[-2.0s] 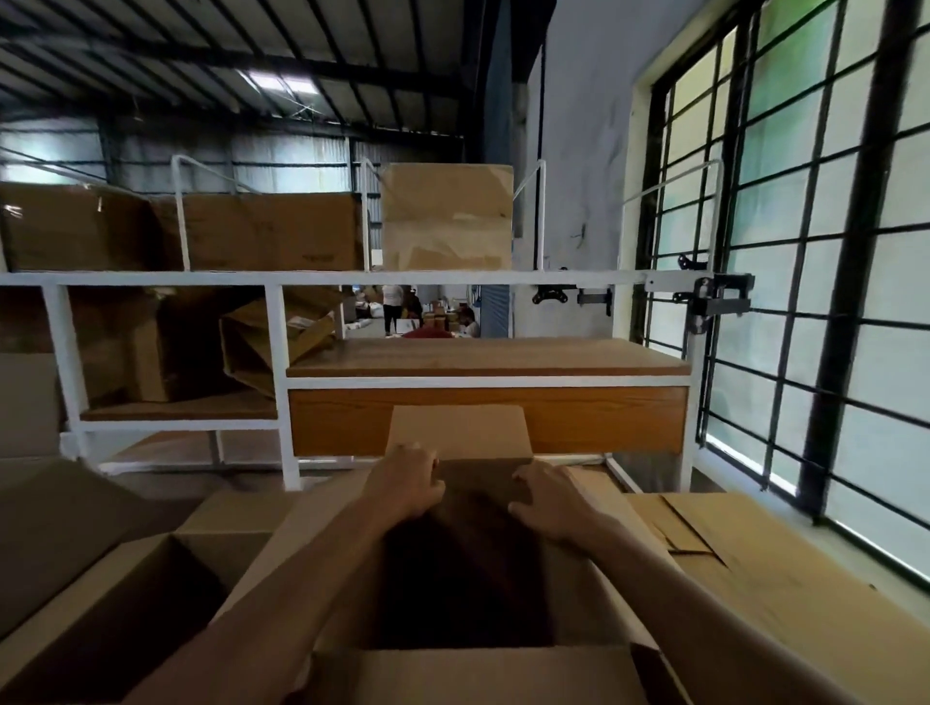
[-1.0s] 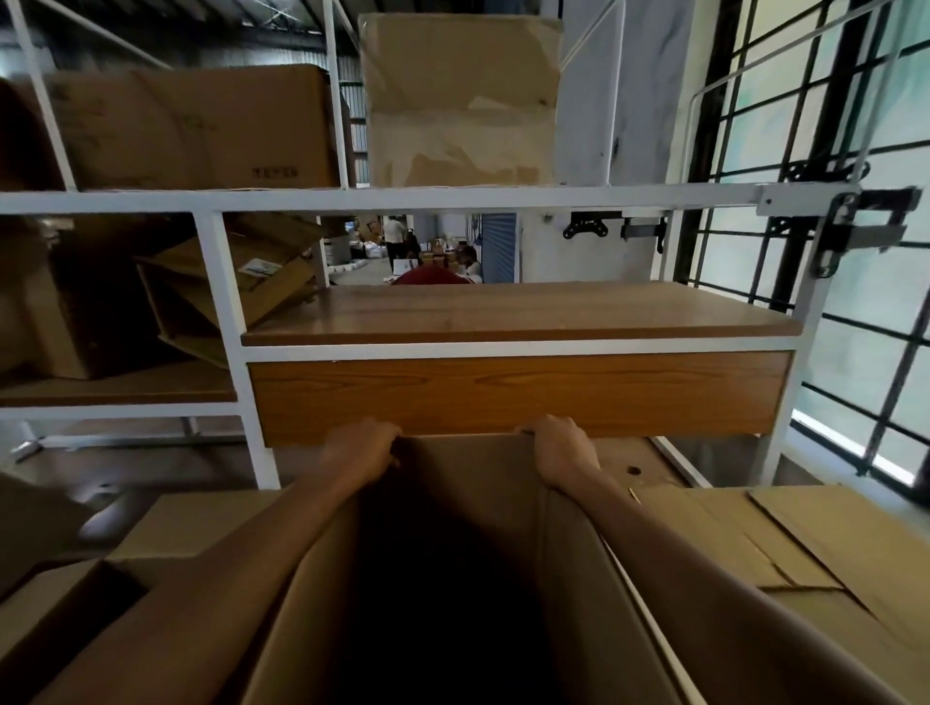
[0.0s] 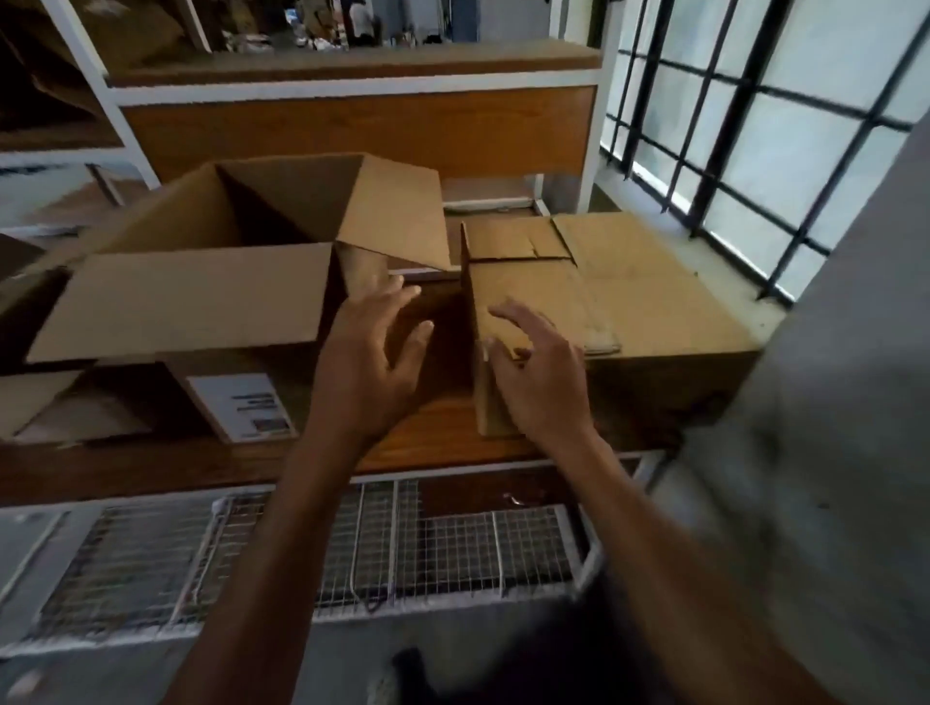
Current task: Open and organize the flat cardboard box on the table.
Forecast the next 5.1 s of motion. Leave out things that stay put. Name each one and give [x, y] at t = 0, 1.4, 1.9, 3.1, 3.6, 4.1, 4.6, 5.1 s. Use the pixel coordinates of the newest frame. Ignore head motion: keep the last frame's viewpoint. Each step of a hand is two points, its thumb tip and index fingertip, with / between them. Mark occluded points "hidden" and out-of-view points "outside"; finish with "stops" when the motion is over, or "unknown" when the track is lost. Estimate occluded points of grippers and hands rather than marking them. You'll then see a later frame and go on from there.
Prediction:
shallow cardboard box with blue logo: [596, 320] [578, 347] [566, 338] [591, 305] [585, 308] [613, 297] [576, 312] [586, 329]
left hand: [427, 324]/[413, 287] [531, 295]/[516, 274] [528, 296]/[498, 286] [553, 257]/[572, 278] [630, 132]/[590, 152] [573, 199]/[550, 190] [556, 247]/[523, 222] [555, 318]/[544, 291]
right hand: [490, 337]/[490, 304] [640, 299]/[670, 285] [669, 290]/[700, 282] [666, 166]/[650, 177] [685, 181]/[706, 175] [670, 151]/[672, 141] [619, 278]/[622, 275] [625, 330]/[625, 319]

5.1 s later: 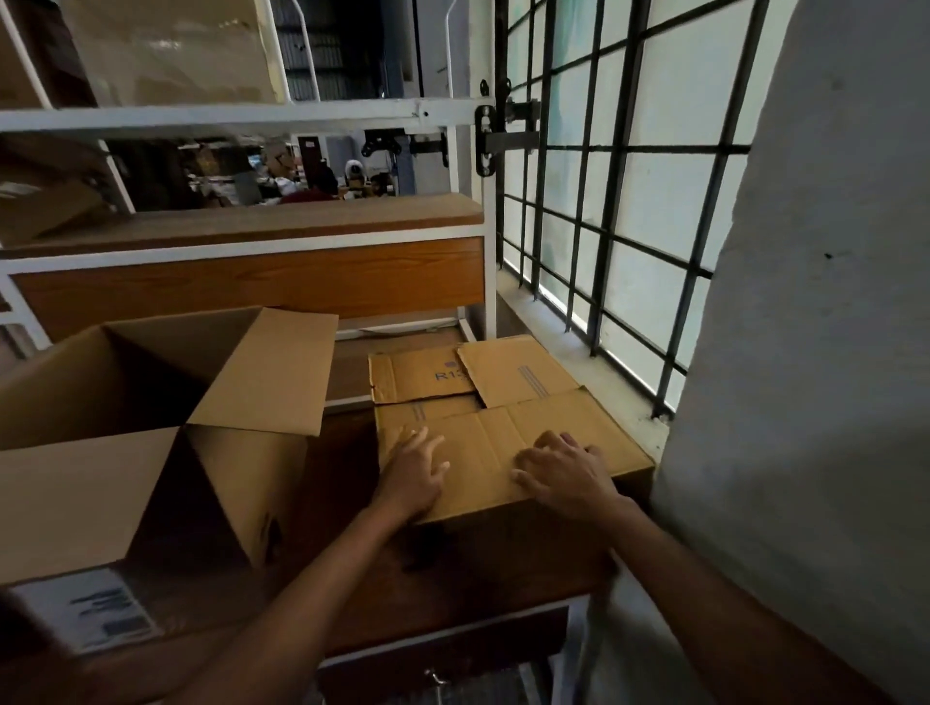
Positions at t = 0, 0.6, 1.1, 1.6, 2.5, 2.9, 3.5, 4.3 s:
shallow cardboard box with blue logo: [501, 451] [493, 443] [489, 439] [484, 474] [496, 488] [487, 462] [510, 441] [504, 443]
left hand: [446, 460]/[437, 430] [452, 412]/[443, 412] [429, 375]/[425, 382] [421, 422]/[422, 421] [477, 483]/[460, 497] [504, 453]/[499, 447] [488, 368]/[482, 352] [447, 369]/[429, 355]
right hand: [509, 472]/[514, 455] [540, 399]/[561, 402] [547, 365]/[557, 364] [587, 393]/[608, 397] [500, 506]/[482, 457] [536, 379]/[525, 367] [522, 368]/[522, 361] [443, 391]/[434, 392]

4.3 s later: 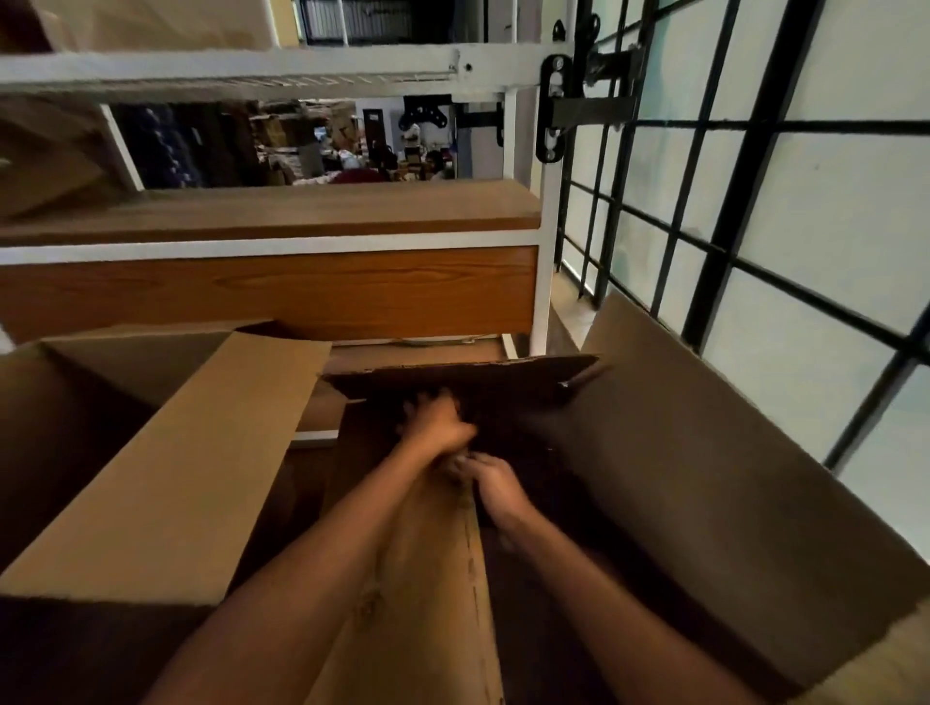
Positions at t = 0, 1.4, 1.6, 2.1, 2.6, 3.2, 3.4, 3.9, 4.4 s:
tall cardboard box with white label: [124, 501] [21, 513] [97, 494] stops
shallow cardboard box with blue logo: [538, 552] outside outside outside [467, 617] [463, 483] [458, 502] [428, 608] [401, 540]
left hand: [469, 428]/[448, 400] [186, 481]/[189, 461] [296, 481]/[293, 498] [275, 620]/[276, 558] [407, 489]/[414, 459] [366, 432]/[357, 358] [345, 435]/[351, 360] [342, 482]/[334, 461] [366, 449]/[361, 404]
right hand: [457, 469]/[444, 468] outside [270, 696]/[288, 680] outside [485, 497]/[499, 438] [531, 396]/[534, 346] [532, 401]/[535, 352] [529, 460]/[531, 444] [481, 430]/[488, 408]

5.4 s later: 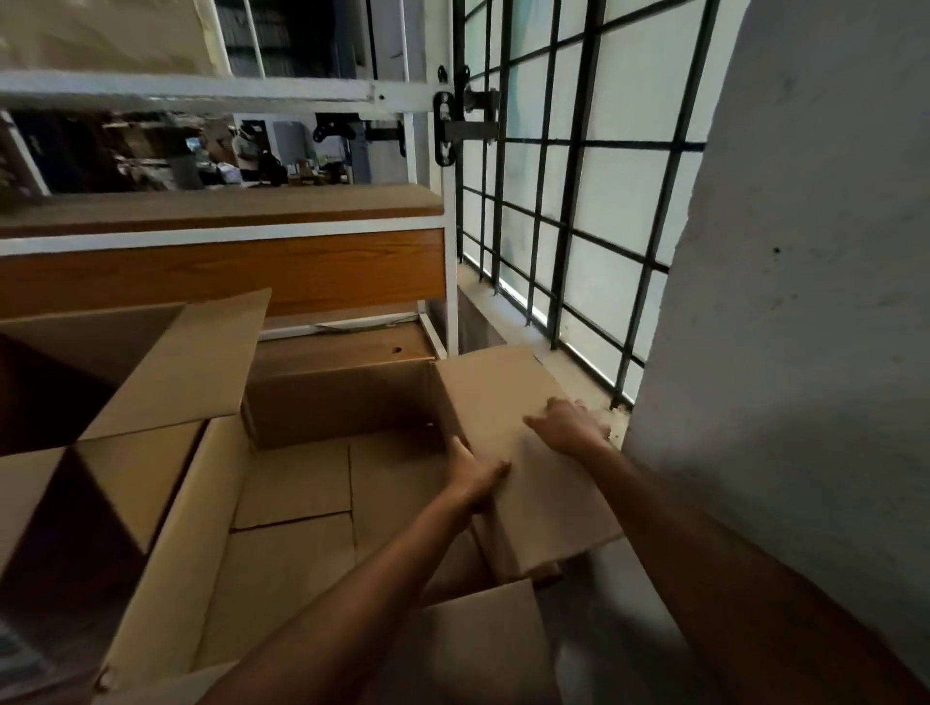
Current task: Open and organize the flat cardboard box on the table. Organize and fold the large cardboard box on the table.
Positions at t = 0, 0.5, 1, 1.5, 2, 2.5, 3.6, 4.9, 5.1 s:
shallow cardboard box with blue logo: [356, 516] [380, 516] [396, 485] [417, 487] [414, 494] [418, 502] stops
left hand: [513, 458]/[466, 443] [514, 445]/[510, 449] [511, 410]/[506, 413] [313, 541]/[298, 567] [282, 606]/[266, 568] unknown
right hand: [523, 417]/[549, 414] [514, 459]/[498, 467] [511, 423]/[509, 416] [466, 521]/[491, 492] [399, 631]/[419, 538] outside unknown

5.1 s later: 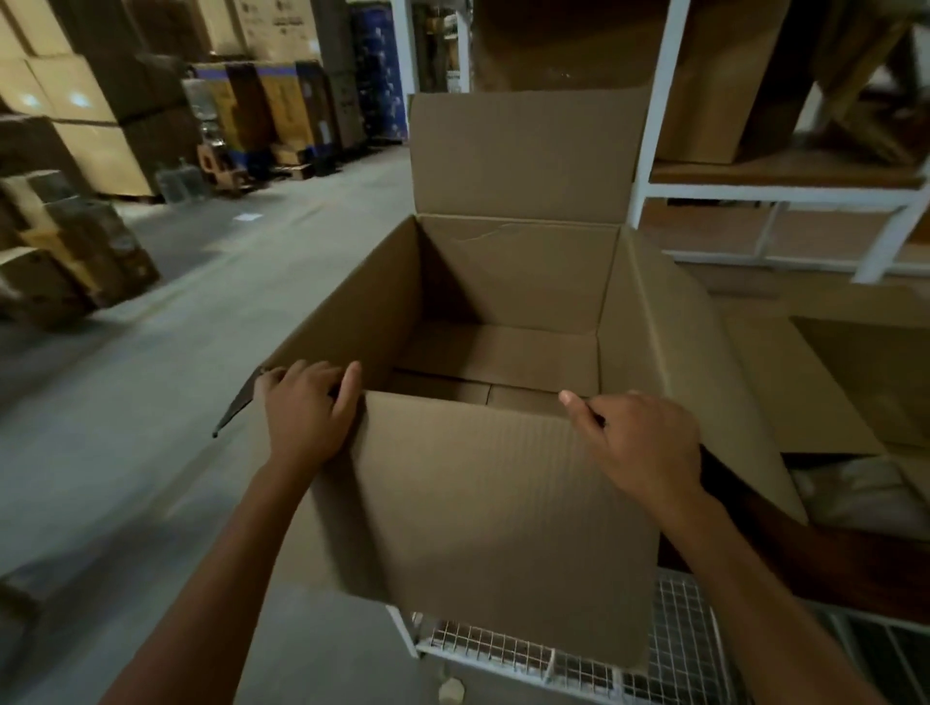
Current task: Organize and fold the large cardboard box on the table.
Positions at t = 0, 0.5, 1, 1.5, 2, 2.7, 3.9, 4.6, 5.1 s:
large cardboard box: [487, 392] [464, 394] [453, 369] [451, 362] [444, 366] [513, 429] stops
left hand: [351, 365]/[349, 404] [310, 382]/[314, 419] [330, 354]/[320, 391] [335, 355]/[321, 395] [375, 398]/[407, 378] outside outside outside outside
right hand: [568, 392]/[605, 447] [553, 414]/[575, 475] [463, 384]/[482, 417] [465, 386]/[489, 395] [444, 417]/[492, 378] outside unknown

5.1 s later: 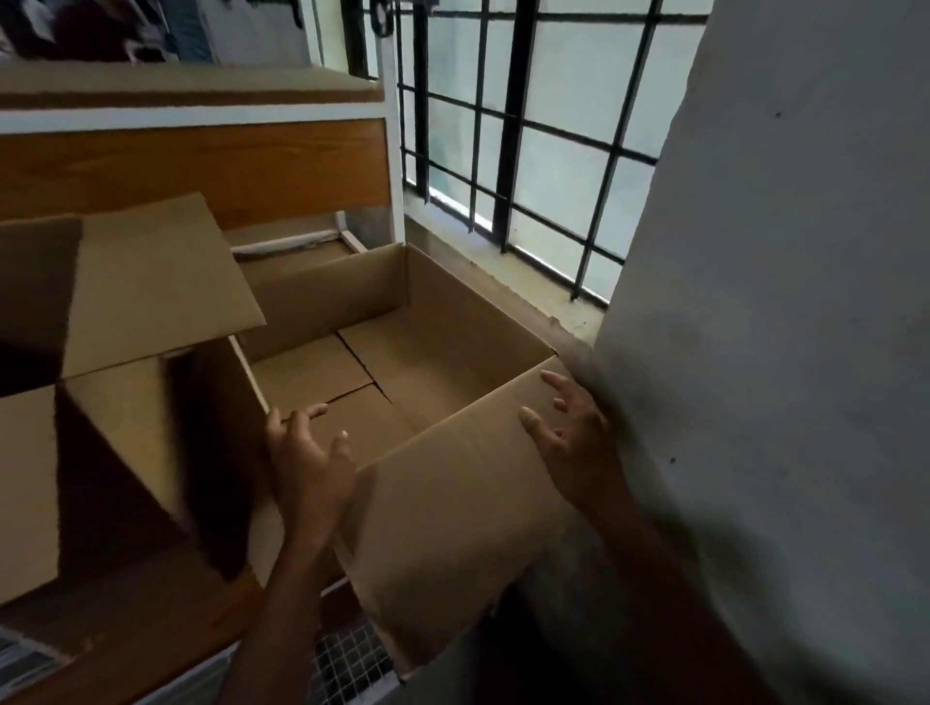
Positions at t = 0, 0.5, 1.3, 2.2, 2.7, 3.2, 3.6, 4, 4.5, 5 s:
shallow cardboard box with blue logo: [407, 407] [424, 394] [475, 537] outside outside hidden hidden hidden hidden hidden
left hand: [341, 434]/[325, 406] [313, 472]/[262, 463] outside outside unknown
right hand: [521, 407]/[541, 372] [535, 357]/[527, 353] [631, 527]/[631, 507] outside outside outside unknown

